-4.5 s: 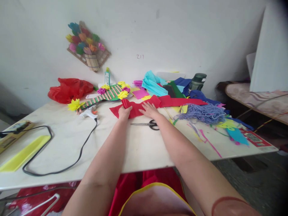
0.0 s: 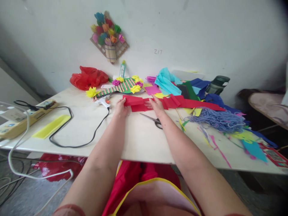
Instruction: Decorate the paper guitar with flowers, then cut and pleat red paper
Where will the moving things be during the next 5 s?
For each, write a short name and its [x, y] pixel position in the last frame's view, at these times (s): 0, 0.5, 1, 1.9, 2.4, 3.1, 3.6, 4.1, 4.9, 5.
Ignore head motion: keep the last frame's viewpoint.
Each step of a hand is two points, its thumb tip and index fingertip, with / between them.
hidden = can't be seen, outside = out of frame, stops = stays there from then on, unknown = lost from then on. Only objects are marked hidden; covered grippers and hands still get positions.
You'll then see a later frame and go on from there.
small red paper sheet: [135, 101] [130, 99] [134, 98] [132, 100] [136, 102] [142, 96] [142, 99] [140, 103] [139, 104] [138, 105]
left hand: [126, 98]/[124, 99] [122, 98]/[121, 97] [127, 99]/[128, 96] [124, 100]/[126, 96] [128, 99]/[129, 95] [136, 100]/[136, 99] [136, 101]/[133, 103] unknown
right hand: [150, 99]/[151, 94] [147, 107]/[145, 102] [147, 106]/[146, 101] [143, 110]/[150, 102] [149, 106]/[145, 92] [147, 99]/[147, 102] [150, 102]/[151, 98] [149, 105]/[147, 101] [147, 107]/[144, 105] [147, 107]/[144, 105]

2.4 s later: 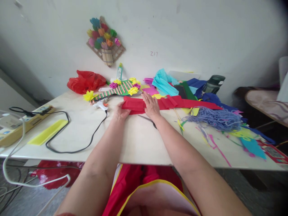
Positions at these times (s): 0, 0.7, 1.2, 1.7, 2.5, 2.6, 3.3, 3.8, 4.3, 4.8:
small red paper sheet: [134, 104] [140, 98] [139, 101] [138, 105] [137, 106] stops
left hand: [126, 102]/[126, 98] [134, 102]/[134, 101] [134, 103]/[131, 105] unknown
right hand: [147, 107]/[142, 94] [145, 101]/[145, 104] [148, 103]/[149, 99] [147, 106]/[145, 103] [145, 108]/[142, 107] stops

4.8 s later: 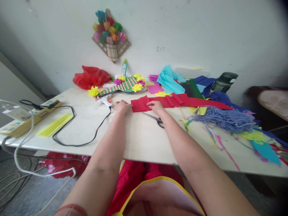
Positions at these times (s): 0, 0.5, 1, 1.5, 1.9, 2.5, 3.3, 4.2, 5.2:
left hand: [131, 106]/[128, 105] [132, 107]/[127, 105] [131, 107]/[127, 105] [131, 107]/[127, 105] [131, 107]/[128, 105] [131, 107]/[127, 105] [131, 107]/[127, 105] [131, 107]/[127, 105] [131, 103]/[129, 97]

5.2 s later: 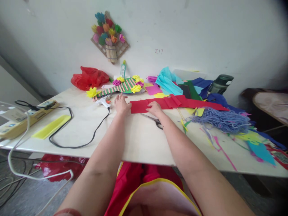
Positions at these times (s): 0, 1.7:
left hand: [129, 104]/[128, 99] [145, 110]/[147, 106]

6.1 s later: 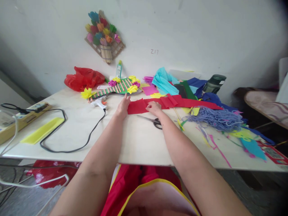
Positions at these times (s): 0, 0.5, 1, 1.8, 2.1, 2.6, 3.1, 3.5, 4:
small red paper sheet: [137, 107] [137, 103] [129, 105] [137, 105] stops
left hand: [134, 103]/[136, 97] [119, 95]/[127, 96] unknown
right hand: [146, 108]/[147, 109] [145, 102]/[145, 103] [141, 104]/[137, 101] [146, 103]/[143, 101] [145, 100]/[144, 98] [144, 106]/[142, 102] [145, 106]/[142, 102] [145, 106]/[143, 102] [145, 108]/[143, 105]

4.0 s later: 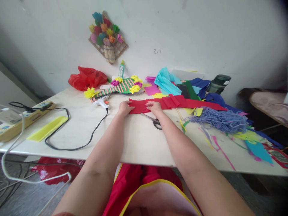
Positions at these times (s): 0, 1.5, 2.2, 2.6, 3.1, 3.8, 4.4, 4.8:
black-handled scissors: [153, 121] [153, 121] [153, 121] [153, 121] [154, 120] [157, 114] [155, 121] [155, 121]
left hand: [134, 109]/[133, 104] [128, 102]/[124, 97] [135, 108]/[130, 102] [135, 108]/[136, 101] [133, 110]/[142, 107] [134, 110]/[142, 107] [135, 108]/[140, 102] [135, 108]/[140, 102]
right hand: [147, 108]/[145, 105] [141, 110]/[139, 107] [142, 109]/[141, 106] [147, 110]/[151, 113] [153, 121]/[153, 121] [158, 116]/[155, 114] [147, 107]/[144, 105] [148, 112]/[145, 107]

